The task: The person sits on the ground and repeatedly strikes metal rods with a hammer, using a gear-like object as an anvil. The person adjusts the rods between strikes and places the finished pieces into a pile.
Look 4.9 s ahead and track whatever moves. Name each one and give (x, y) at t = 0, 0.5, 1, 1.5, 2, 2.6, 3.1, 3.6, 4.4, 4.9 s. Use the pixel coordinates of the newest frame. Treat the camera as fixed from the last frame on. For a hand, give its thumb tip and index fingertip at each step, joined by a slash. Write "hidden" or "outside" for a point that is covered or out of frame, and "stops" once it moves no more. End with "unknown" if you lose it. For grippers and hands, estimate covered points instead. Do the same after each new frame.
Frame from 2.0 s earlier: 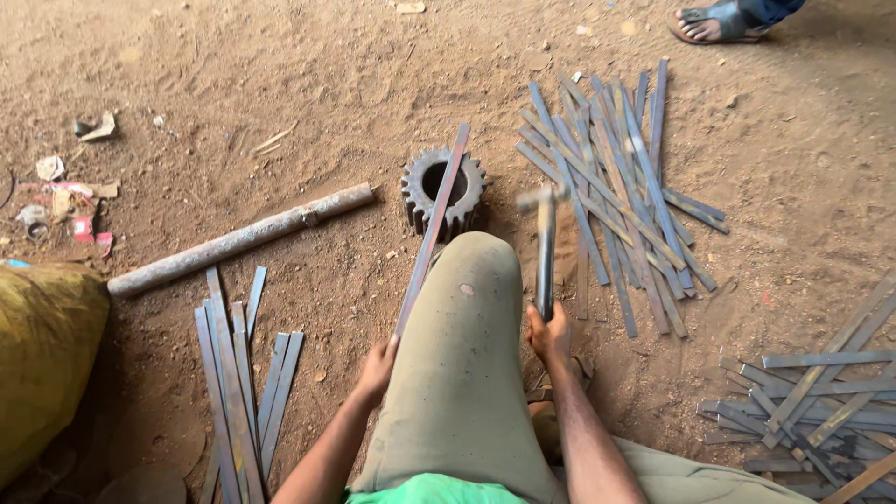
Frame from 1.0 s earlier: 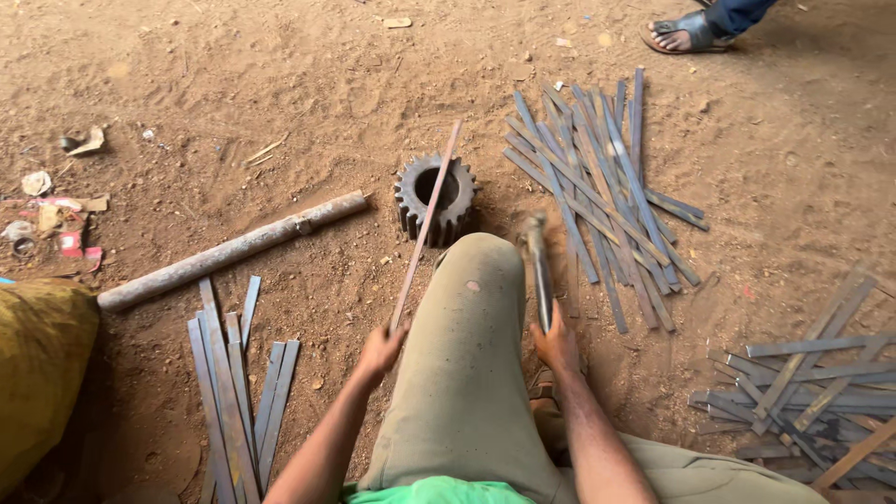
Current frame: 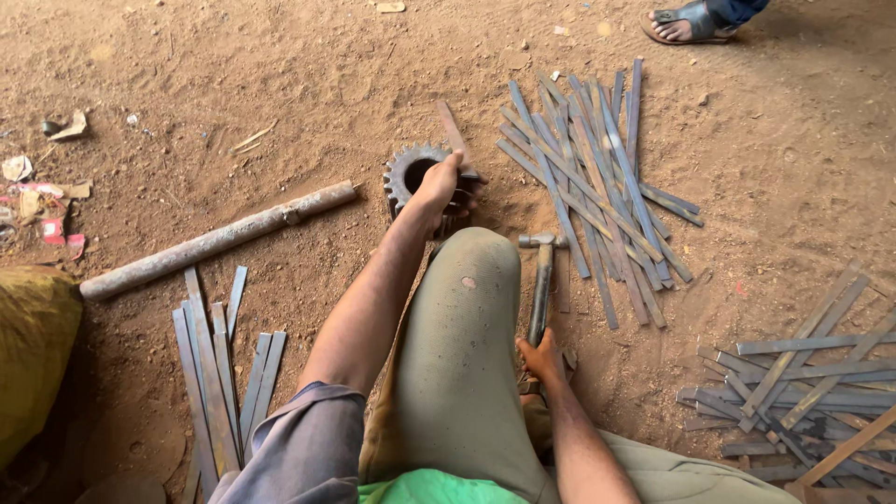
ball-peen hammer: (540, 291) (534, 261) (494, 204) (530, 285) (535, 280) (527, 275) (549, 191) (511, 220) (533, 280) (530, 278)
flat purplish metal strip: (455, 140) (442, 144) (446, 155) (451, 140) (459, 129) (440, 136) (450, 127) (442, 176) (456, 119) (430, 179)
left hand: (456, 154)/(478, 182) (417, 227)/(416, 234) (415, 235)/(412, 239) (436, 231)/(432, 240) (455, 139)/(475, 153) (420, 209)/(421, 215) (413, 217)/(413, 227) (419, 222)/(417, 227) (457, 137)/(474, 152) (403, 291)/(402, 303)
right hand: (520, 337)/(538, 332) (520, 312)/(528, 307) (518, 287)/(528, 260) (519, 332)/(544, 303) (527, 330)/(550, 301) (518, 331)/(540, 312) (530, 274)/(540, 267) (522, 289)/(529, 282) (531, 334)/(549, 332) (526, 325)/(543, 329)

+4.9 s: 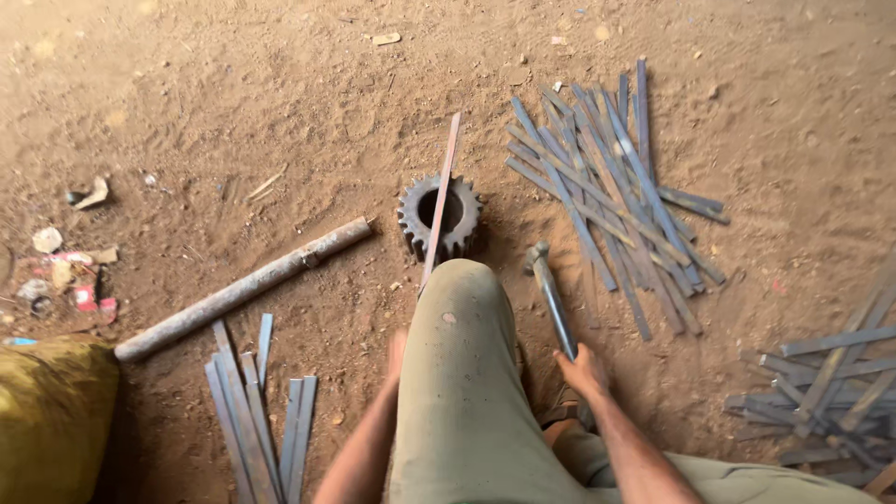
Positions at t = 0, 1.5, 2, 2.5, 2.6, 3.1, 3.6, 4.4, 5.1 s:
ball-peen hammer: (552, 301) (578, 304) (577, 302) (575, 302) (567, 303) (557, 298) (557, 308) (558, 324) (553, 324)
flat purplish metal strip: (440, 213) (464, 185) (492, 170) (502, 169) (502, 167) hidden hidden hidden hidden
flat rusty brown metal strip: (248, 427) (248, 427) (248, 427) (248, 427) (248, 427) (236, 443) (226, 456) (234, 452) (295, 439)
left hand: (424, 329)/(425, 340) (462, 254)/(469, 268) (489, 188)/(519, 205) (517, 209)/(520, 211) (533, 215)/(537, 220) (411, 287)/(394, 292) outside outside outside
right hand: (553, 351)/(571, 351) (573, 353)/(585, 348) (573, 351)/(589, 350) (562, 350)/(579, 349) (559, 352)/(578, 348) (552, 342)/(572, 328) (527, 338)/(539, 333) (531, 339)/(550, 324) (541, 354)/(554, 340)

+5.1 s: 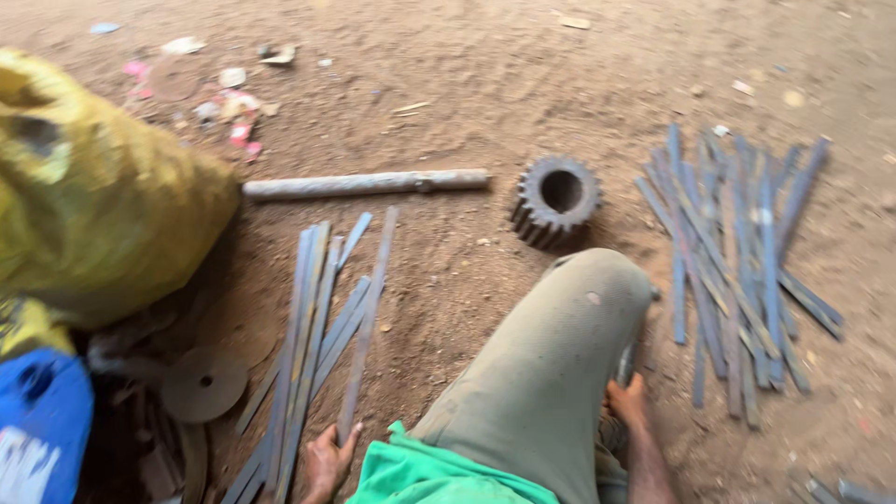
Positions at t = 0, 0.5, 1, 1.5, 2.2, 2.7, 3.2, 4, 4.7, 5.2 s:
ball-peen hammer: (630, 350) (629, 349) (626, 343) (628, 346) (784, 199) (597, 178) (574, 200) (649, 349) (638, 340) (633, 347)
flat rusty brown metal strip: (367, 325) (559, 204) (621, 140) (614, 156) (513, 237) (521, 220) (524, 213) outside (583, 180) (621, 138)
left hand: (361, 423)/(345, 434) (516, 274)/(515, 274) (587, 190)/(600, 194) (585, 202)/(594, 211) (444, 344)/(443, 361) (429, 369)/(430, 380) (423, 374)/(426, 387) (542, 117)/(576, 136) (563, 223)/(566, 237) (603, 169)/(623, 185)
right hand: (605, 370)/(621, 366) (604, 384)/(620, 380) (597, 377)/(611, 388) (606, 369)/(602, 376) (650, 257)/(668, 253) (586, 263)/(609, 246) (581, 261)/(609, 232) (626, 385)/(653, 372) (614, 383)/(640, 366) (611, 371)/(619, 373)

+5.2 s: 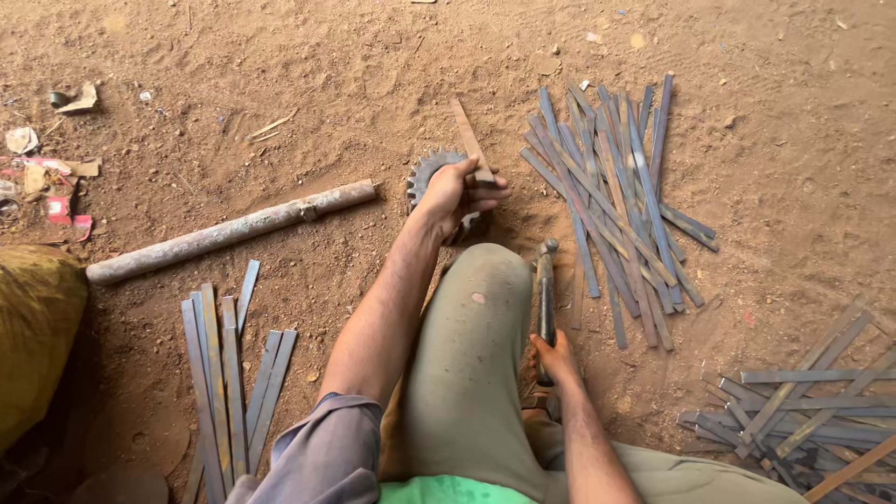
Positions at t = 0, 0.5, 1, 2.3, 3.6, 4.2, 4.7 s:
ball-peen hammer: (546, 308) (547, 268) (539, 239) (724, 192) (559, 283) (548, 274) (483, 191)
flat rusty brown metal strip: (470, 143) (451, 155) (462, 162) (434, 220) (505, 126) (449, 142) (443, 120)
left hand: (469, 159)/(493, 169) (415, 246)/(413, 253) (417, 281)/(399, 274) (377, 387)/(359, 378) (502, 148)/(523, 164) (397, 204)/(398, 222) (401, 216)/(406, 235)
right hand: (533, 337)/(540, 335) (528, 317)/(536, 325) (515, 293)/(518, 283) (572, 218)/(576, 209) (556, 327)/(553, 332) (532, 319)/(538, 322) (503, 247)/(510, 233)

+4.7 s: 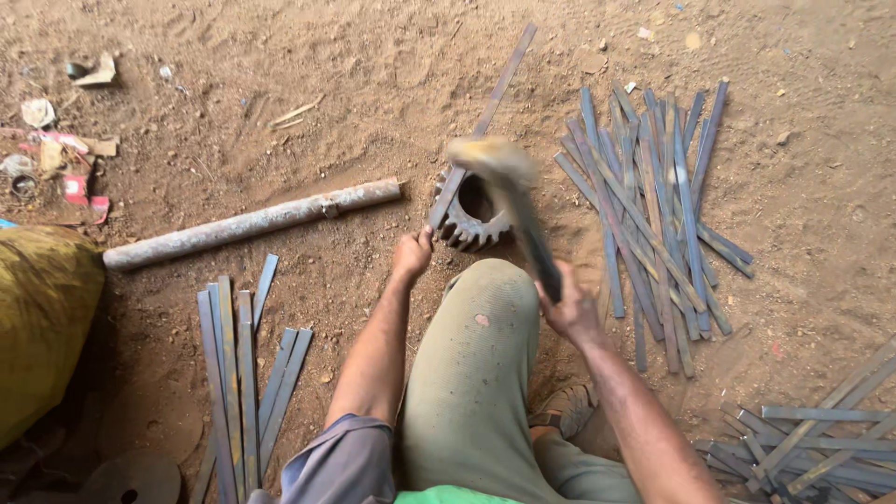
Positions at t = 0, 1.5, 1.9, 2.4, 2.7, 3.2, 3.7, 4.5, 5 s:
ball-peen hammer: (521, 217) (569, 150) (549, 206) (585, 334) (587, 339) (581, 333) (580, 341) (571, 343) (626, 293)
flat rusty brown metal strip: (480, 129) (405, 275) (406, 277) (480, 170) (523, 153) (527, 146) (654, 211) stops
flat blue-purple metal strip: (217, 402) (217, 402) (217, 402) (217, 402) (217, 402) (217, 402) (217, 402) (196, 422) (208, 410)
left hand: (427, 227)/(430, 247) (376, 412)/(379, 435) (377, 416)/(379, 444) (461, 264)/(460, 281) (536, 202)/(552, 221) (571, 196)/(578, 204) (622, 256)/(612, 251) outside outside
right hand: (537, 280)/(546, 265) (572, 260)/(589, 232) (574, 277)/(600, 239) (570, 383)/(586, 369) (576, 380)/(588, 375) (563, 376)/(577, 375) (561, 379)/(577, 377) (564, 343)/(558, 341) (624, 291)/(631, 270)

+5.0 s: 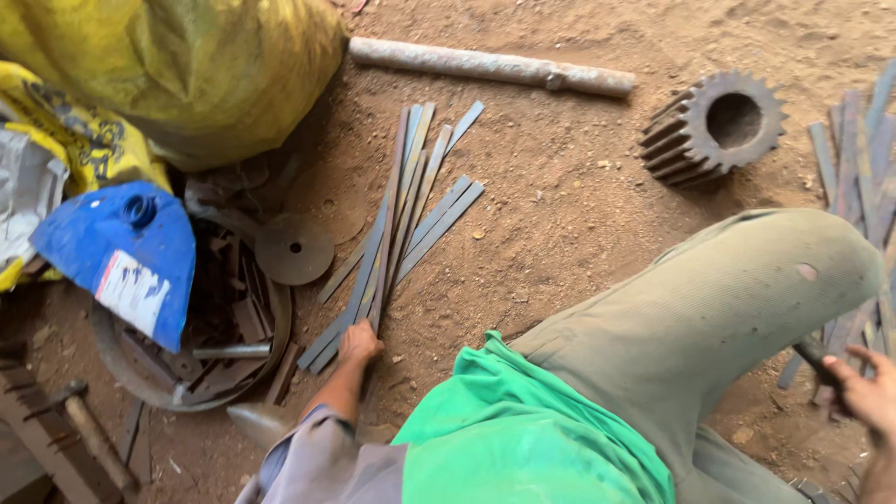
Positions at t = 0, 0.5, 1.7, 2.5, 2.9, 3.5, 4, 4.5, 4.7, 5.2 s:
ball-peen hammer: (816, 358) (889, 380) (707, 408) (699, 338) (723, 317) (777, 245) outside (844, 211) (844, 189) (723, 305)
flat blue-purple metal strip: (389, 224) (447, 196) (848, 69) outside (833, 107) (838, 126) (855, 148) (750, 186) (738, 194) (720, 199)
left hand: (375, 344)/(362, 328) (429, 296)/(410, 301) (672, 198)/(668, 218) (812, 140)/(817, 156) (629, 215)/(618, 216) (617, 230)/(600, 228) (598, 251)/(597, 255) (544, 290)/(544, 275) (536, 302)/(534, 280) (520, 269)/(516, 273)
right hand: (819, 354)/(837, 342) outside (703, 380)/(711, 377) (659, 362)/(678, 377) (677, 342)/(686, 363) (720, 281)/(726, 287) (811, 277)/(817, 280) (758, 281)/(753, 279) (761, 264)/(760, 266) (671, 329)/(682, 336)

